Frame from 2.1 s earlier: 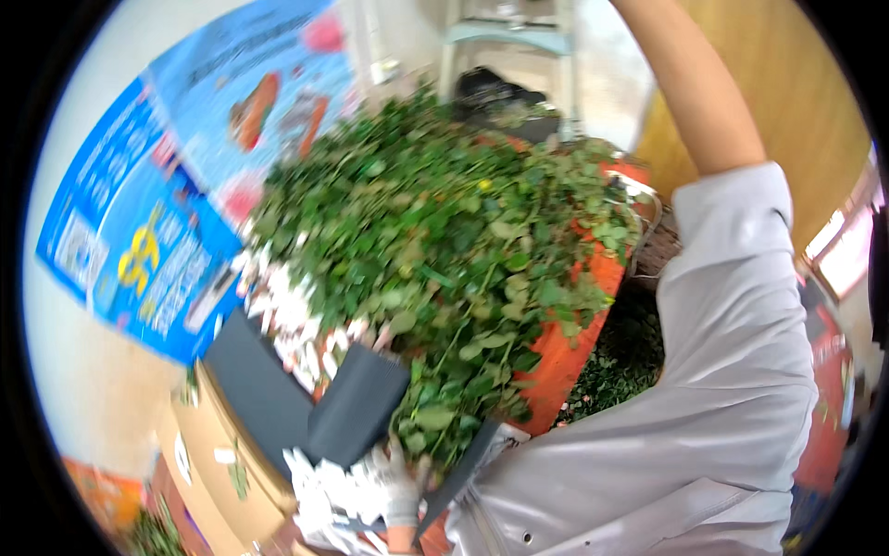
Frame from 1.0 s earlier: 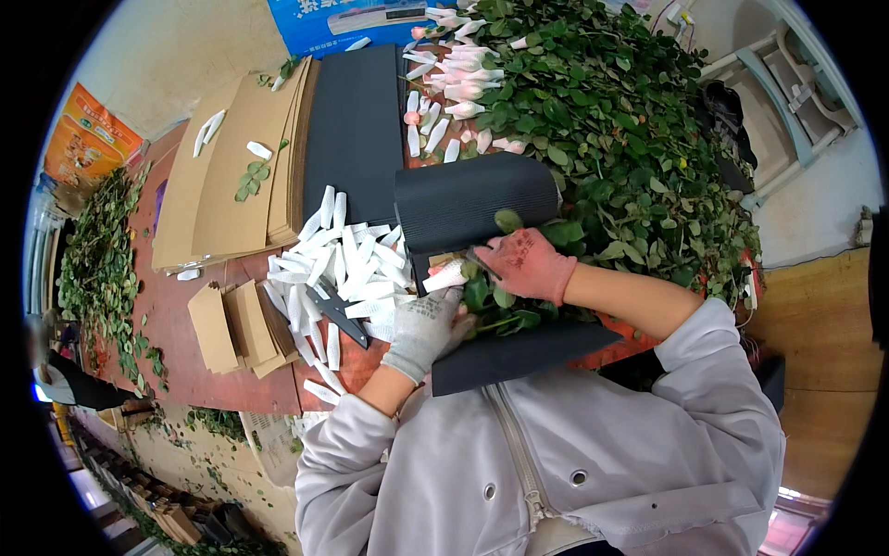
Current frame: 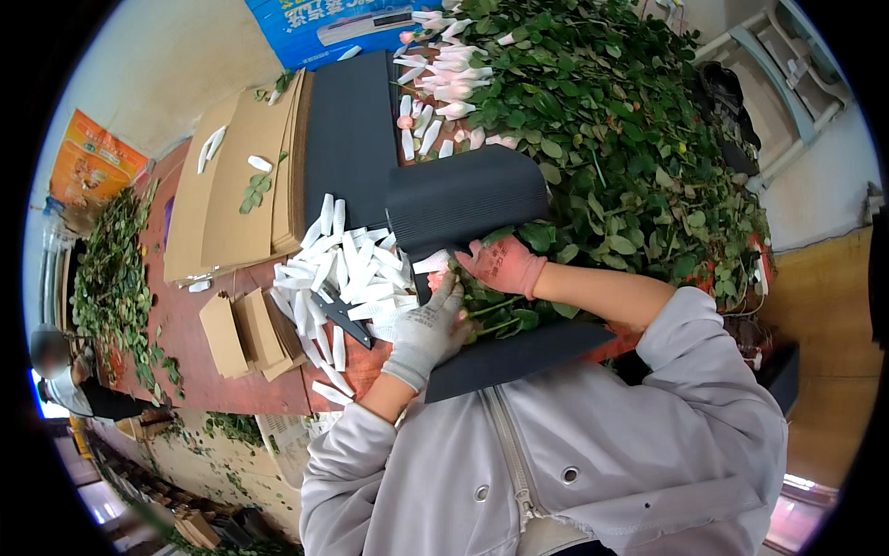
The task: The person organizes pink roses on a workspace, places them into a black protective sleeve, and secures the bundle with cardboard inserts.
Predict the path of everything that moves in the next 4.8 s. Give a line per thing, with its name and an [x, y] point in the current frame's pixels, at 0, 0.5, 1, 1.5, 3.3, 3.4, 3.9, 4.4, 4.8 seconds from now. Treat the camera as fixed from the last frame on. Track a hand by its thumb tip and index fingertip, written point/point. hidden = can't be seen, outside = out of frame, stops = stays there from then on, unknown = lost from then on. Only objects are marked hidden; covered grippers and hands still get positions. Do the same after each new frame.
row of pink roses: [493, 311] [482, 310] [482, 310] [485, 314] [473, 278] [477, 283] [482, 293] [486, 292] [496, 292]
pink rose with leafy stem: [472, 257] [478, 257] [475, 258] [471, 262] hidden [817, 427] hidden hidden hidden
left hand: [467, 324]/[455, 286] [422, 267]/[424, 258] [359, 280]/[361, 266] [447, 306]/[450, 278] [439, 312]/[437, 268] [441, 311]/[440, 267] [455, 323]/[446, 277] [462, 329]/[445, 281] [461, 337]/[446, 290]

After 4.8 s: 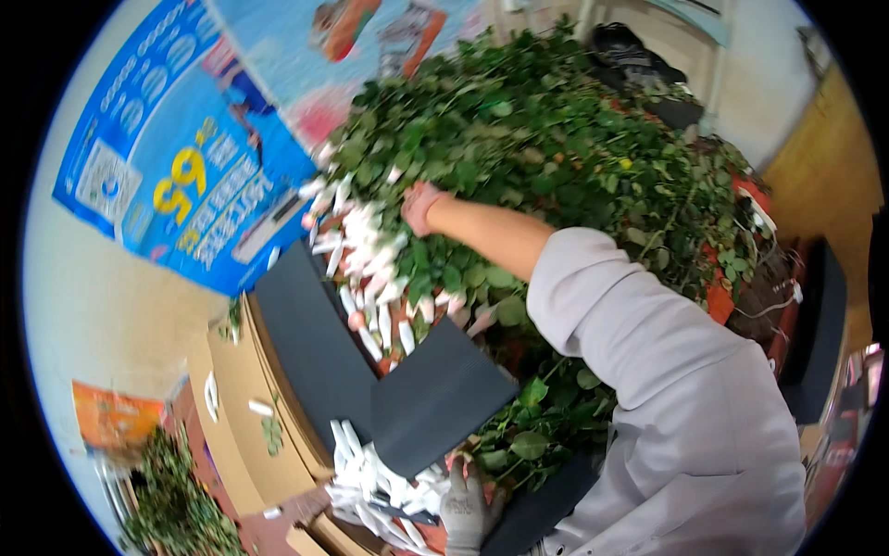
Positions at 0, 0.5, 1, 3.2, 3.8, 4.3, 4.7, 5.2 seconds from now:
pink rose with leafy stem: hidden hidden hidden outside [689, 66] [791, 127] [812, 95] [647, 328]
white mesh bud sleeve: hidden hidden hidden hidden outside [847, 165] hidden [560, 401]
pair of mesh-capped roses: hidden hidden hidden [471, 174] [417, 170] [304, 191] [301, 238] [328, 337]
left hand: [503, 493]/[470, 466] [502, 490]/[469, 463] [502, 491]/[468, 465] [622, 336]/[533, 263] [411, 155]/[425, 147] [236, 248]/[203, 223] [245, 265]/[254, 247] [389, 477]/[387, 470]
right hand: [417, 230]/[419, 220] [414, 157]/[406, 130] [446, 287]/[431, 272] outside [719, 50]/[702, 19] [811, 129]/[813, 124] unknown

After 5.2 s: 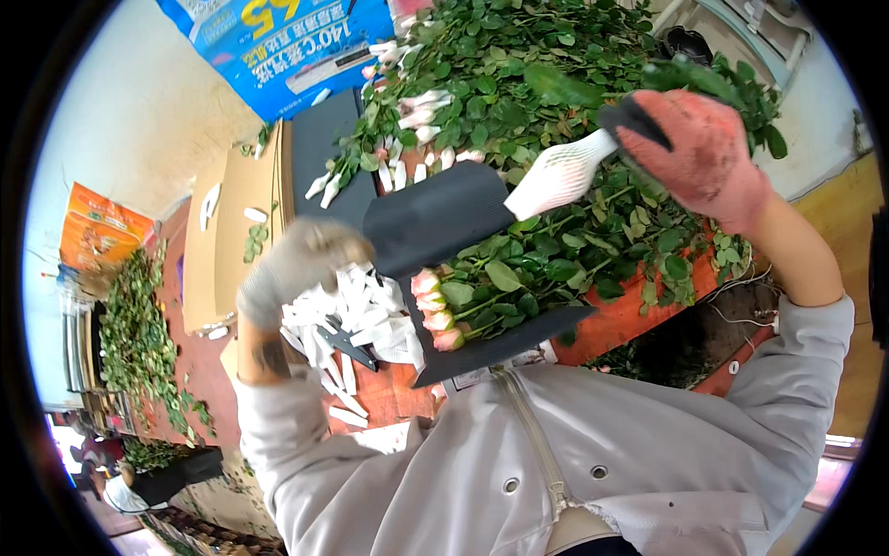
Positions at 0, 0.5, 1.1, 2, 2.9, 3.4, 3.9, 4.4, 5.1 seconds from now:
row of pink roses: [472, 302] [478, 321] [482, 317] [480, 323] [466, 330] [466, 330] [466, 330] [466, 330] [474, 324]
pink rose with leafy stem: [639, 128] [466, 269] [453, 271] [458, 278] [455, 281] [454, 281] [452, 280] stops
white mesh bud sleeve: [558, 177] [422, 286] [421, 284] [420, 286] [419, 287] [415, 290] [415, 289] [412, 291] hidden
left hand: [365, 249]/[362, 255] [457, 328]/[436, 292] [465, 337]/[443, 296] [461, 341]/[441, 299] [409, 292]/[405, 304] [398, 294]/[397, 306] [408, 299]/[401, 312] [394, 298]/[392, 313] [450, 330]/[437, 302]
right hand: [641, 146]/[606, 128] [481, 270]/[456, 260] [480, 274]/[449, 272] [472, 284]/[450, 281] [468, 283]/[445, 276] [468, 281]/[449, 268] [466, 281]/[443, 270] [467, 278]/[445, 267] [488, 302]/[462, 282]

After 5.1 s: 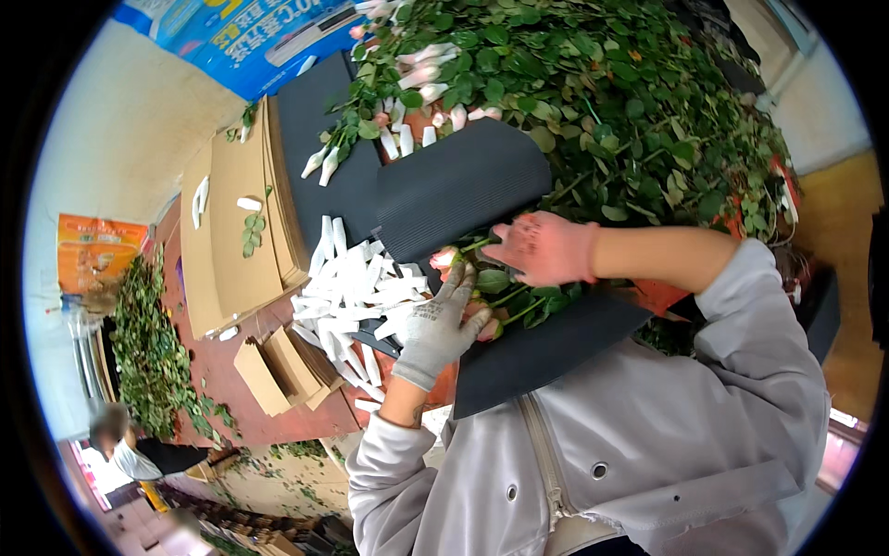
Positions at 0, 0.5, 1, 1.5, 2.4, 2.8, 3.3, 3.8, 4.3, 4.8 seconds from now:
row of pink roses: [511, 299] [498, 289] [498, 289] [496, 286] [490, 280] [490, 279] [490, 282] stops
left hand: [485, 306]/[469, 275] [423, 272]/[383, 248] [394, 289]/[363, 266] [484, 320]/[477, 304] [492, 345]/[497, 330] [490, 346]/[497, 334] [490, 342]/[489, 317] [487, 327]/[478, 296] [485, 318]/[474, 287] [487, 320]/[468, 283]
right hand: [525, 273]/[494, 251] [525, 180]/[512, 148] [550, 153]/[558, 104] [513, 315]/[508, 305] [514, 304]/[507, 290] [510, 297]/[499, 290] [504, 290]/[494, 273] [502, 285]/[494, 274] [494, 271]/[493, 257] [494, 246]/[493, 240]

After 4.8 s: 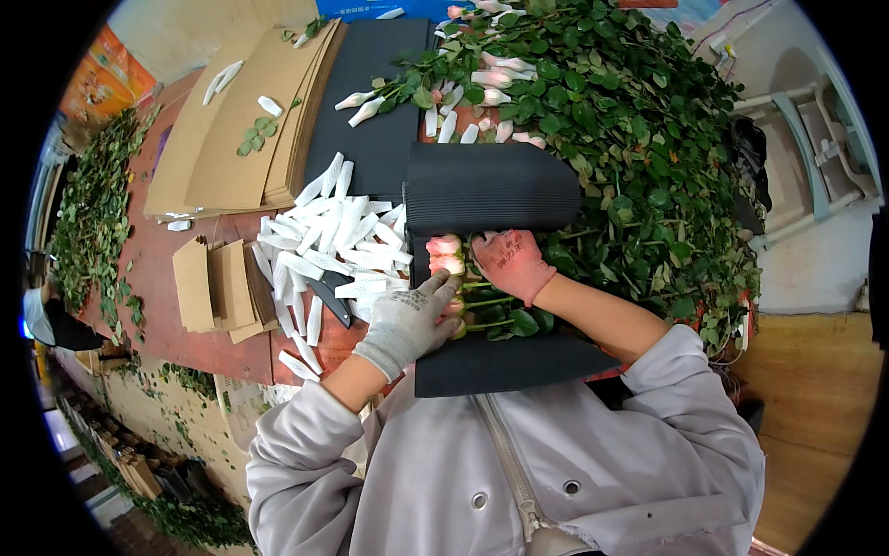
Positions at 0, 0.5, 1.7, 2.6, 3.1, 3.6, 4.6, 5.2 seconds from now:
black corrugated wrapping sheet: [496, 225] [487, 225] [489, 289] [484, 290] [480, 260] [462, 246] hidden hidden
small brown cardboard insert: [192, 285] [192, 285] [192, 277] [495, 293] [472, 284] [441, 265] hidden hidden
left hand: [456, 321]/[449, 280] [388, 206]/[366, 169] [211, 294]/[165, 292] [487, 356]/[471, 338] [475, 360]/[461, 344] [470, 344]/[463, 320] [492, 342]/[489, 302] [478, 328]/[472, 278]
right hand: [485, 257]/[487, 251] [547, 146]/[540, 126] [463, 329]/[440, 302] [522, 285]/[515, 288] [492, 283]/[506, 285] [464, 283]/[473, 265] [488, 468]/[488, 467] [491, 485]/[489, 483]

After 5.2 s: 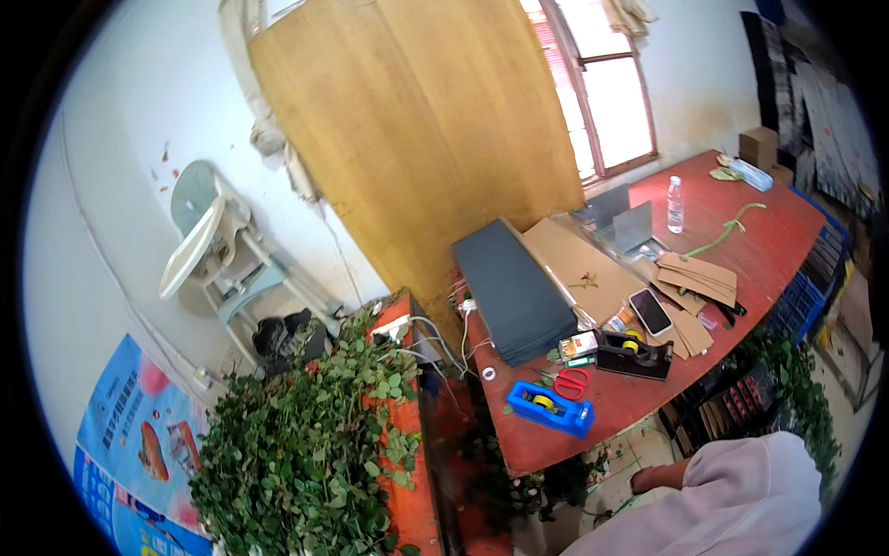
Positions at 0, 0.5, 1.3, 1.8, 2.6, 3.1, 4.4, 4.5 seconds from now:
pair of mesh-capped roses: outside outside outside outside [152, 397] hidden hidden hidden
small bunch of mesh-capped roses: hidden hidden hidden hidden hidden [262, 535] [178, 494] [161, 477]
right hand: [632, 494]/[636, 491] [546, 529]/[545, 529] [262, 532]/[257, 536] outside [121, 373]/[108, 367] [262, 534]/[254, 528] [183, 490]/[173, 486] [166, 477]/[154, 466]

